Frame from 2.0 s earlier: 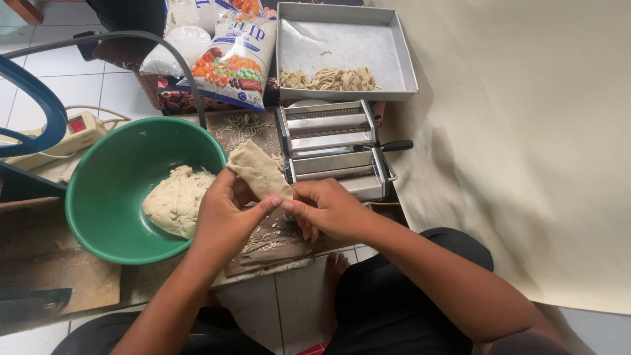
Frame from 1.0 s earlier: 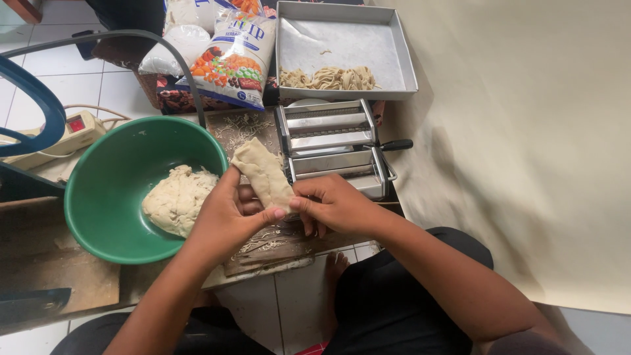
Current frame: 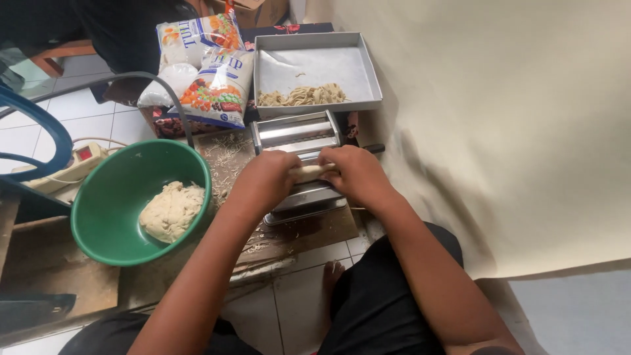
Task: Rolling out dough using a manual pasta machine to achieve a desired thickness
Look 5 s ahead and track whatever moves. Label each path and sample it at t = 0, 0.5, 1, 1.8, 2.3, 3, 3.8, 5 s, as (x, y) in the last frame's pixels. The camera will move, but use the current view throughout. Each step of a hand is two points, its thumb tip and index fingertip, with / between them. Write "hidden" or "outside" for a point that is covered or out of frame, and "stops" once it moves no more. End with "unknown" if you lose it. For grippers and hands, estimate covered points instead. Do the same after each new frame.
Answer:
flattened piece of dough: (311, 173) (314, 176) (305, 178) (312, 178) (312, 178) (316, 175) (326, 174) (328, 174)
pasta machine crank with black grip: (375, 149) (375, 149) (375, 149) (375, 149) (365, 164) (368, 187) (400, 231) (392, 119)
left hand: (292, 181)/(297, 169) (300, 186)/(301, 176) (293, 171)/(293, 170) (259, 170)/(260, 177) (264, 173)/(266, 183) (311, 181)/(302, 178) (322, 178)/(319, 176) (323, 177)/(322, 176)
right hand: (325, 180)/(320, 166) (321, 186)/(320, 171) (318, 181)/(316, 167) (370, 149)/(372, 133) (366, 171)/(362, 157) (372, 198)/(372, 193) (412, 233)/(395, 223) (396, 100)/(396, 108)

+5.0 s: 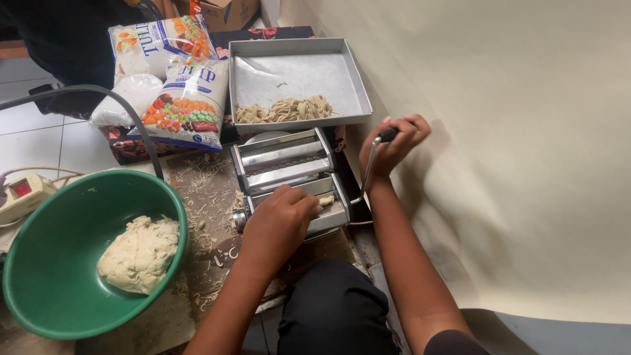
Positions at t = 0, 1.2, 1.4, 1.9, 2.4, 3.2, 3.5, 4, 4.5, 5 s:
flattened piece of dough: (321, 202) (322, 205) (322, 205) (310, 207) (303, 209) (296, 249) (296, 249) (305, 252) (315, 254) (295, 245)
pasta machine crank with black grip: (385, 136) (372, 235) (390, 254) (415, 204) (354, 144) (428, 208) (353, 156) (344, 175) (361, 213) (361, 213)
left hand: (317, 209)/(315, 207) (317, 203)/(308, 209) (315, 201)/(307, 209) (298, 187)/(303, 189) (289, 183)/(300, 180) (247, 252)/(254, 267) (292, 284)/(296, 284) (288, 254)/(297, 244) (304, 262)/(314, 256) (274, 235)/(277, 232)
right hand: (392, 117)/(392, 126) (364, 228)/(373, 231) (380, 243)/(392, 247) (415, 178)/(430, 192) (354, 129)/(366, 136) (413, 170)/(430, 175) (352, 155)/(357, 145) (339, 173)/(349, 172) (351, 180)/(342, 165) (313, 250)/(301, 238)

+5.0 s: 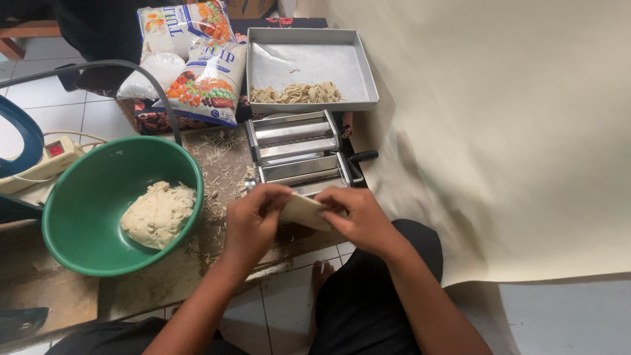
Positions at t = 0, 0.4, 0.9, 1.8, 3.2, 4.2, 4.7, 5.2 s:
flattened piece of dough: (304, 210) (294, 170) (303, 157) (300, 154) (297, 157) (310, 155) (314, 159) (307, 160)
pasta machine crank with black grip: (363, 157) (363, 157) (363, 157) (363, 157) (363, 157) (363, 157) (364, 171) (360, 178)
left hand: (286, 199)/(288, 196) (278, 133)/(276, 129) (296, 123)/(296, 120) (288, 134)/(279, 117) (249, 181)/(257, 185) (325, 180)/(316, 136) (319, 147)/(312, 124) (304, 125)/(308, 123)
right hand: (319, 216)/(310, 203) (313, 149)/(306, 135) (325, 142)/(322, 134) (318, 152)/(320, 125) (318, 150)/(322, 131) (354, 143)/(372, 118) (357, 157)/(359, 172) (368, 190)/(367, 205)

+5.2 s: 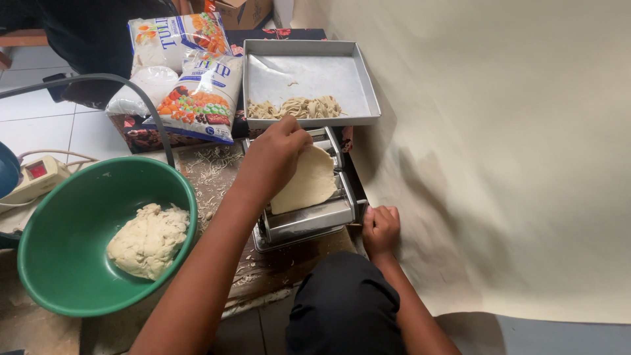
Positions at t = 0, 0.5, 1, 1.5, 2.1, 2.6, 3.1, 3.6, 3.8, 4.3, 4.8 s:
flattened piece of dough: (306, 179) (316, 187) (311, 185) (314, 192) (305, 238) stops
pasta machine crank with black grip: (367, 210) (403, 248) (418, 152) (366, 204) (359, 151) (429, 200) (373, 241) (399, 259) (375, 240) (370, 273) (370, 273)
left hand: (303, 146)/(307, 144) (303, 167)/(312, 163) (301, 156)/(305, 154) (320, 153)/(311, 143) (316, 147)/(313, 140) (306, 147)/(307, 153) (248, 203)/(253, 212) (246, 211)/(251, 215) (239, 210)/(249, 217) (267, 253)/(268, 249) (274, 259)/(272, 251)
right hand: (370, 209)/(369, 225) (423, 237)/(405, 248) (432, 143)/(416, 154) (371, 203)/(371, 216) (370, 132)/(372, 144) (453, 175)/(437, 191) (379, 218)/(379, 233) (406, 233)/(407, 251) (401, 243)/(395, 239) (368, 256)/(354, 267) (330, 249)/(333, 234)

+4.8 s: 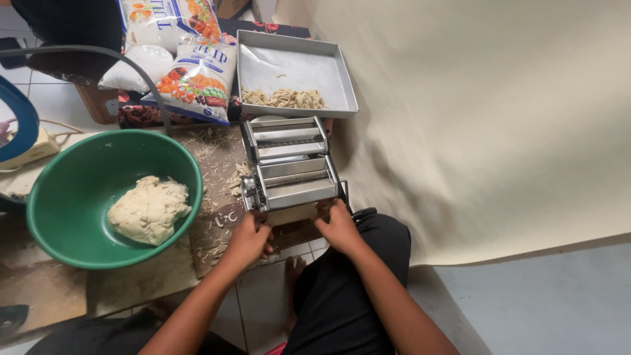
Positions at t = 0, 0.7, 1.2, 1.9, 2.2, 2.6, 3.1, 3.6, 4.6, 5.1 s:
flattened piece of dough: (292, 214) (289, 214) (288, 214) (291, 228) (298, 231) (302, 216) (295, 152) (294, 158) stops
left hand: (267, 227)/(263, 222) (268, 226)/(266, 221) (267, 226)/(261, 220) (288, 239)/(273, 224) (288, 244)/(268, 231) (280, 215)/(276, 218) (282, 157)/(269, 129) (285, 163)/(266, 133) (294, 138)/(295, 138) (297, 128)/(302, 126)
right hand: (315, 221)/(317, 209) (307, 214)/(313, 206) (311, 212)/(315, 211) (309, 231)/(310, 233) (312, 224)/(315, 224) (321, 200)/(326, 200) (323, 140)/(328, 135) (320, 139)/(322, 134) (318, 148)/(321, 140) (347, 158)/(346, 141)

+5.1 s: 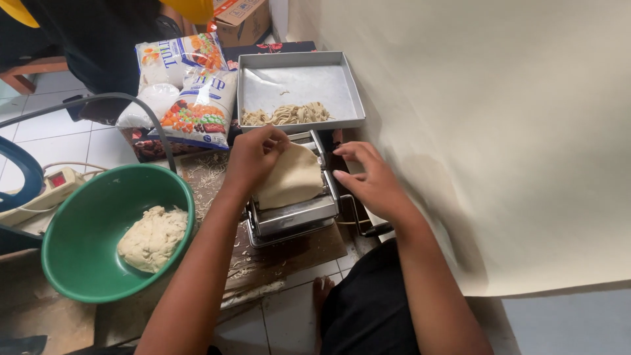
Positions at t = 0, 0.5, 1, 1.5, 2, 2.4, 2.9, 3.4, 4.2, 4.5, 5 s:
flattened piece of dough: (291, 177) (294, 172) (294, 173) (297, 173) (297, 174) (297, 178) (301, 180) (303, 184) (307, 195) (309, 228) (309, 228)
pasta machine crank with black grip: (377, 230) (365, 222) (378, 243) (406, 225) (376, 132) (347, 190) (388, 244) (393, 166) (383, 242) (407, 203) (348, 165)
left hand: (284, 145)/(289, 143) (282, 142)/(283, 138) (294, 145)/(294, 143) (292, 150)/(293, 150) (287, 143)/(291, 138) (286, 158)/(288, 148) (292, 170)/(293, 156) (294, 174)/(297, 161) (304, 194)/(297, 195) stops
right hand: (335, 173)/(336, 153) (355, 240)/(359, 215) (383, 244)/(374, 238) (399, 208)/(400, 211) (378, 120)/(379, 124) (342, 183)/(344, 180) (382, 230)/(385, 236) (392, 142)/(394, 155) (375, 235)/(377, 235) (399, 189)/(405, 193) (348, 165)/(350, 160)

